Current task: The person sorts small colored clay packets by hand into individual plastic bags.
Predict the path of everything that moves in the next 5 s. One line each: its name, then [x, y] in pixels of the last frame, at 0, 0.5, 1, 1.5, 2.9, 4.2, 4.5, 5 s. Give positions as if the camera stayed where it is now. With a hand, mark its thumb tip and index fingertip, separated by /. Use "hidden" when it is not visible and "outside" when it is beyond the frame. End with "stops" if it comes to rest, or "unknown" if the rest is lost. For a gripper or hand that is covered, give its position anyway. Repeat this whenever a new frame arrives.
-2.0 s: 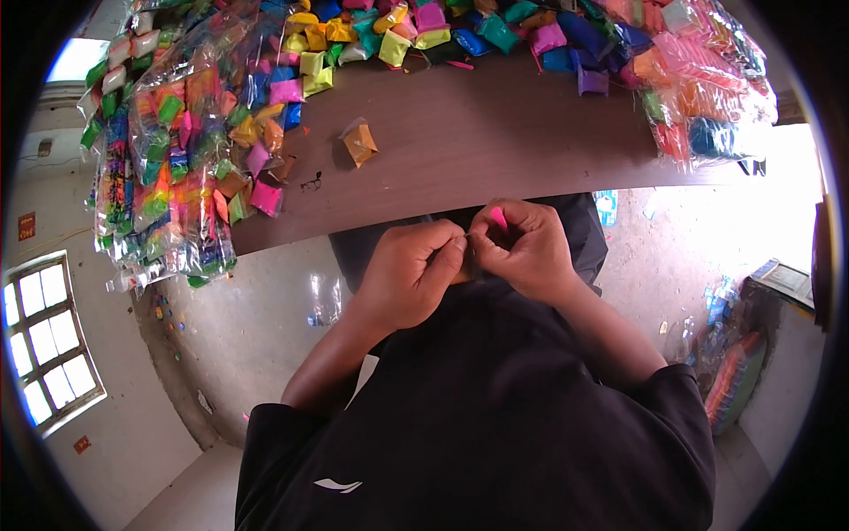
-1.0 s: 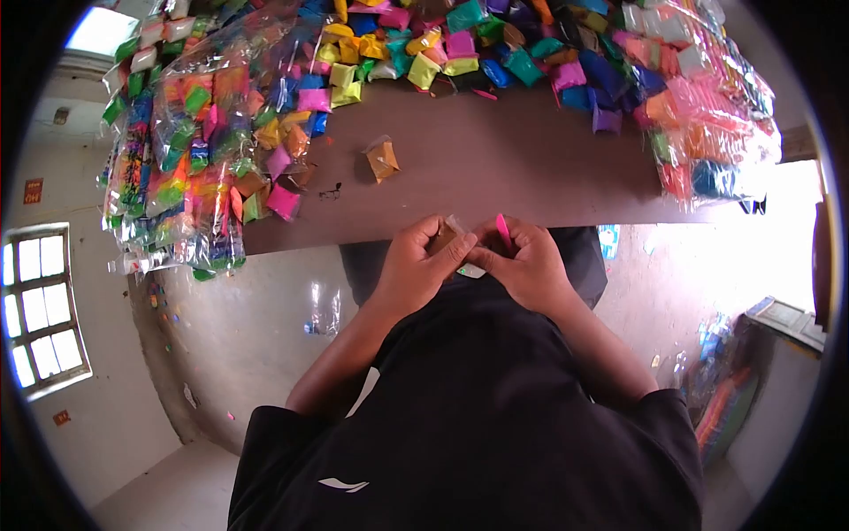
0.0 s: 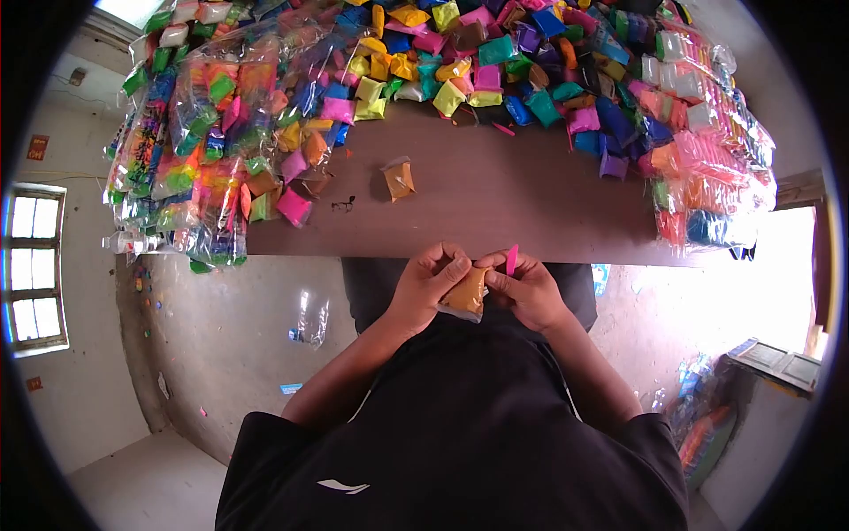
tan clay packet in clear wrapper: [466, 292] [472, 269] [482, 251] [475, 239] [451, 186] [421, 171] stops
tan clay packet in clear wrapper: hidden hidden hidden hidden hidden [499, 239] [478, 250] [484, 268]
small pink plastic tool: [512, 260] [522, 245] [538, 240] [535, 241] [515, 187] [532, 212] [564, 235] [542, 252]
left hand: [463, 261]/[463, 264] [438, 246]/[445, 244] [463, 275]/[460, 247] [460, 263]/[457, 255] [440, 204]/[437, 201] [500, 248]/[507, 205] [491, 264]/[483, 239] [499, 274]/[490, 268]
right hand: [489, 272]/[477, 265] [489, 250]/[485, 249] [505, 236]/[502, 231] [500, 242]/[501, 230] [498, 187]/[505, 184] [520, 221]/[511, 225] [525, 246]/[520, 237] [512, 266]/[504, 278]

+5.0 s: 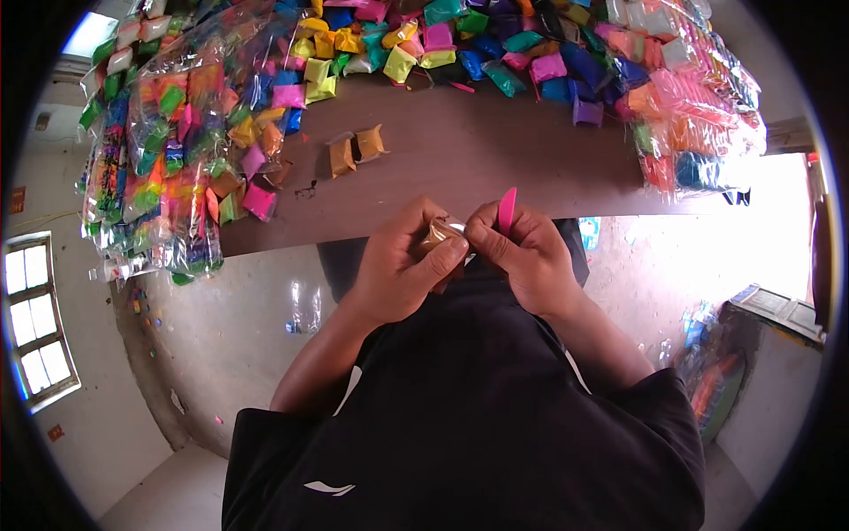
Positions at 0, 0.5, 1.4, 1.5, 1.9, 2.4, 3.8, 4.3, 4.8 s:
tan clay packet in clear wrapper: [443, 238] [426, 239] [435, 245] [436, 245] [436, 247] [450, 247] [449, 247] [445, 247] [447, 254]
small pink plastic tool: [507, 211] [471, 236] [468, 239] [467, 236] [462, 238] [455, 235] [457, 229] [484, 228] [459, 242]
left hand: [460, 242]/[451, 236] [432, 228]/[436, 233] [445, 250]/[443, 244] [445, 250]/[443, 244] [450, 248]/[449, 249] [450, 241]/[451, 251] [445, 234]/[437, 259] [436, 235]/[432, 260] [440, 239]/[434, 265]
right hand: [473, 231]/[467, 246] [495, 231]/[494, 234] [489, 243]/[489, 235] [491, 243]/[490, 236] [487, 246]/[481, 240] [471, 249]/[474, 245] [476, 236]/[474, 232] [469, 240]/[465, 247] [476, 246]/[476, 246]

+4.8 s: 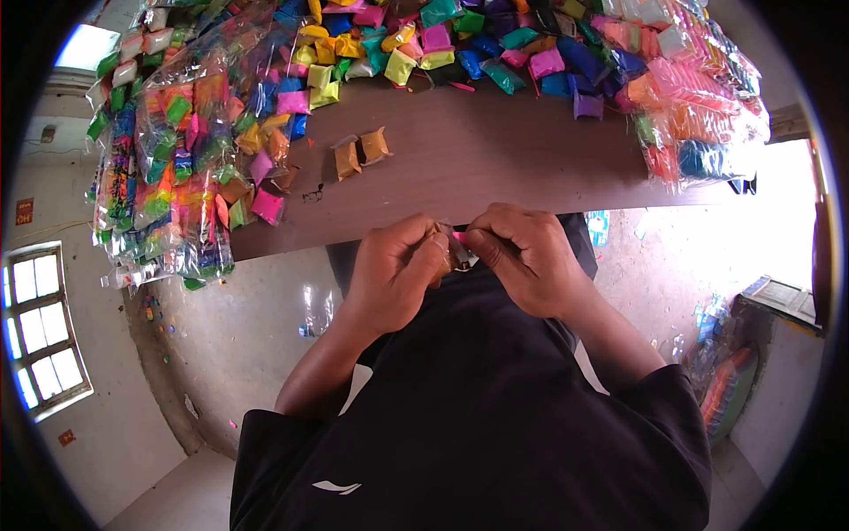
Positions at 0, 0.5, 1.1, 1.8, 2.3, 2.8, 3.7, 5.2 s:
small pink plastic tool: [460, 238] [454, 232] [464, 233] [454, 231] [469, 223] [483, 216] [554, 192] [467, 247]
left hand: [441, 235]/[436, 261] [447, 238]/[440, 266] [440, 234]/[434, 265] [450, 243]/[450, 258] [459, 244]/[452, 248] [453, 238]/[450, 259] [451, 241]/[452, 264] [424, 223]/[439, 245]
right hand: [477, 241]/[477, 241] [473, 241]/[469, 235] [485, 238]/[473, 228] [476, 245]/[462, 222] [465, 241]/[464, 224] [498, 213]/[482, 215] [506, 200]/[501, 203] [492, 249]/[482, 241]

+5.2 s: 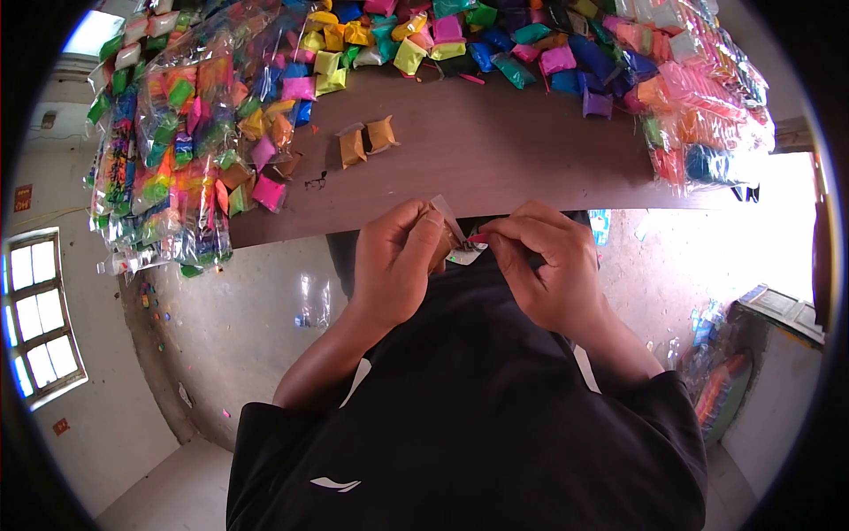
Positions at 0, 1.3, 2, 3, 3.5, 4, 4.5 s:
tan clay packet in clear wrapper: [444, 232] [436, 231] [443, 233] [448, 244] [447, 246] [447, 251] [459, 261]
small pink plastic tool: [478, 239] [462, 244] [465, 257] [508, 243] [488, 250] [492, 244] [495, 240]
left hand: [434, 212]/[448, 236] [454, 218]/[443, 242] [460, 223]/[449, 248] [453, 231]/[439, 248] [464, 239]/[451, 247] [469, 249]/[454, 259] [473, 246]/[458, 254]
right hand: [502, 242]/[493, 233] [484, 245]/[482, 235] [465, 252]/[463, 271] [469, 265]/[476, 252] [474, 272]/[476, 257] [471, 282]/[487, 276] [482, 270]/[487, 266]

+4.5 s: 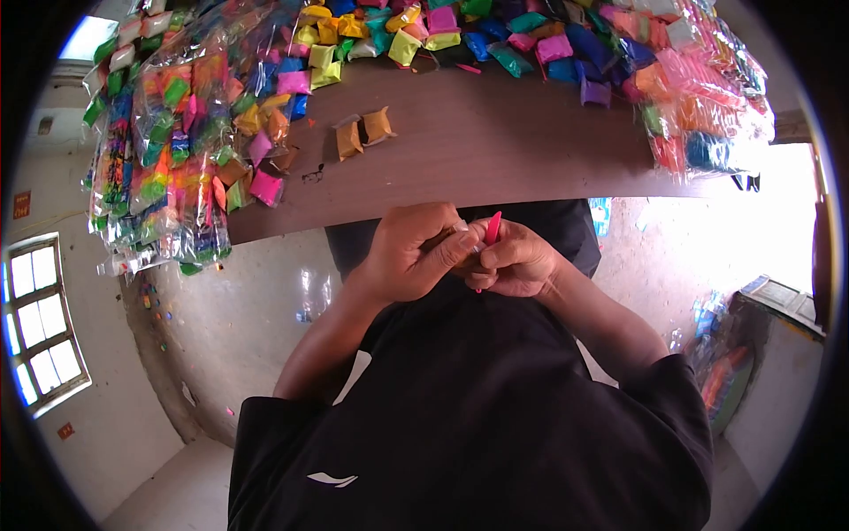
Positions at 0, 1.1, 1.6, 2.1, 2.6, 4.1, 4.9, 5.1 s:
tan clay packet in clear wrapper: [458, 250] [464, 230] [445, 208] [446, 215] [449, 225] [437, 231] [433, 227] [432, 224]
small pink plastic tool: [494, 228] [522, 216] [588, 207] [490, 219] [480, 240] [471, 254] [478, 262] [514, 240]
left hand: [471, 234]/[456, 242] [466, 198]/[465, 221] [436, 182]/[439, 203] [458, 219]/[458, 221] [468, 222]/[461, 236] [462, 230]/[442, 229] [459, 229]/[440, 226] [460, 224]/[439, 221]
right hand: [481, 259]/[486, 255] [496, 235]/[503, 232] [547, 199]/[545, 181] [512, 213]/[511, 211] [492, 244]/[495, 241] [485, 254]/[481, 253] [479, 264]/[475, 275] [479, 261]/[480, 251]

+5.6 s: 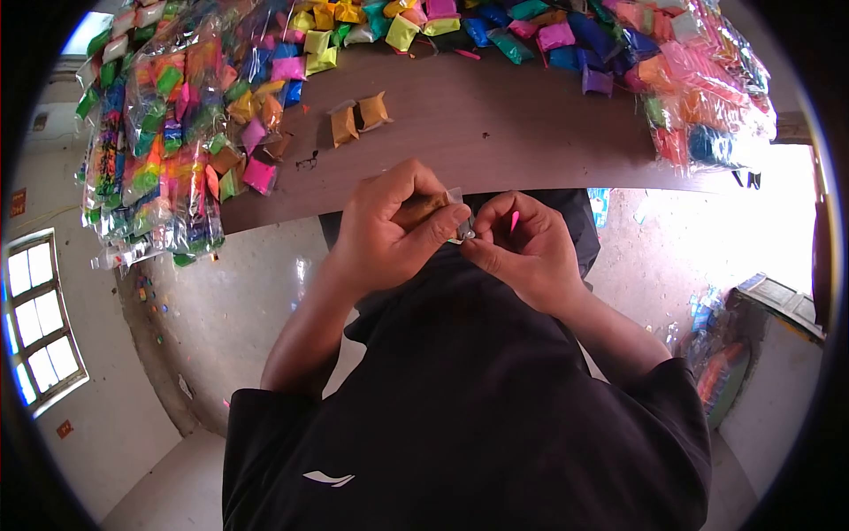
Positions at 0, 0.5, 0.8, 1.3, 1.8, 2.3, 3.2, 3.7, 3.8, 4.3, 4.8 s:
tan clay packet in clear wrapper: [432, 212] [433, 213] [432, 213] [432, 213] [441, 212] [446, 215] [446, 213] [456, 221] [449, 222] [423, 213] [423, 212]
small pink plastic tool: [515, 220] [515, 225] [518, 229] [518, 231] [503, 232] [504, 227] [507, 236] [522, 205] [513, 205] [461, 202] [458, 200]
left hand: [457, 210]/[435, 205] [459, 210]/[434, 206] [464, 207]/[437, 206] [463, 207]/[438, 206] [473, 210]/[450, 210] [481, 222]/[458, 214] [461, 192]/[441, 195] [461, 228]/[467, 202] [460, 235]/[463, 208] [439, 206]/[444, 187] [439, 201]/[442, 185]
right hand: [466, 251]/[478, 233] [466, 249]/[478, 234] [468, 246]/[483, 229] [468, 247]/[480, 232] [464, 248]/[474, 236] [464, 260]/[478, 259] [485, 239]/[484, 228] [488, 216]/[490, 221] [484, 215]/[483, 225] [482, 208]/[478, 197] [475, 212]/[476, 201]

